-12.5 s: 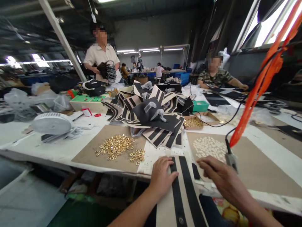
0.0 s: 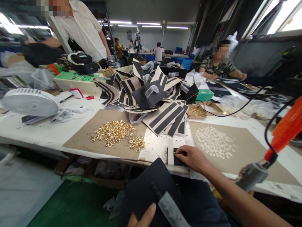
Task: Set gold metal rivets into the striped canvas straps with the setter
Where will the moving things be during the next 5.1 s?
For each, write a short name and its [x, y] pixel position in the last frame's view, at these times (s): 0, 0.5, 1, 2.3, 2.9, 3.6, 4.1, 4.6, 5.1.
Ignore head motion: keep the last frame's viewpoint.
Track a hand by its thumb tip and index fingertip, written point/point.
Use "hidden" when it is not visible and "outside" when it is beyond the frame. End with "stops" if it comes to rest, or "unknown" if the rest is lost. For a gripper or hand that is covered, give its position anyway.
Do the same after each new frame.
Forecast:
black-striped beige canvas panel: hidden hidden [150, 191] [188, 197] [180, 179] [180, 175] [180, 180] [181, 168] [180, 168]
right hand: [179, 155]/[177, 156] [178, 155]/[175, 154] [184, 167]/[178, 157] [186, 169]/[184, 169] [181, 152]/[183, 152] [181, 150]/[182, 151] [183, 166]/[181, 168] [182, 150]/[181, 152] [181, 151]/[181, 152]

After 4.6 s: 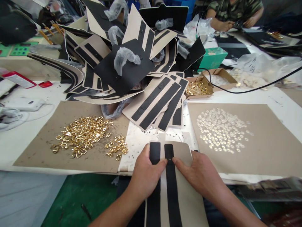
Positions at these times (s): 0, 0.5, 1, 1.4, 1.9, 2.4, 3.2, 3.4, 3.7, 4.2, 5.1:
black-striped beige canvas panel: [174, 189] [173, 186] [173, 188] [175, 195] [175, 198] [173, 203] [173, 209] [173, 208] [173, 208] [173, 211] [173, 214]
small metal backing washer: hidden hidden hidden hidden hidden hidden hidden hidden [195, 157] [168, 162] [167, 166]
left hand: [166, 158]/[162, 146] [164, 156]/[161, 146] [163, 157]/[155, 137] [170, 165]/[172, 155] [169, 164]/[170, 157] [170, 168]/[171, 160] [170, 169]/[170, 161] [170, 169]/[170, 162] [171, 170]/[170, 163] [172, 171]/[170, 161] [171, 171]/[170, 165]
right hand: [176, 157]/[175, 157] [175, 156]/[175, 155] [174, 155]/[176, 150] [174, 155]/[174, 149] [210, 152]/[206, 147] [210, 155]/[205, 155] [210, 156]/[206, 157] [210, 155]/[209, 158] [196, 158]/[194, 162] [171, 160]/[173, 164] unknown

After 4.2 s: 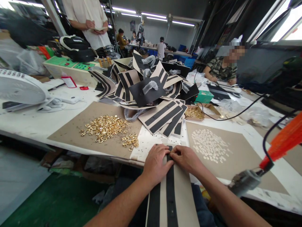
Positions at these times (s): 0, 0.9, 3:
grey electric setter on orange strap: [244, 183] hidden [185, 135]
black-striped beige canvas panel: [171, 191] [171, 192] [171, 180]

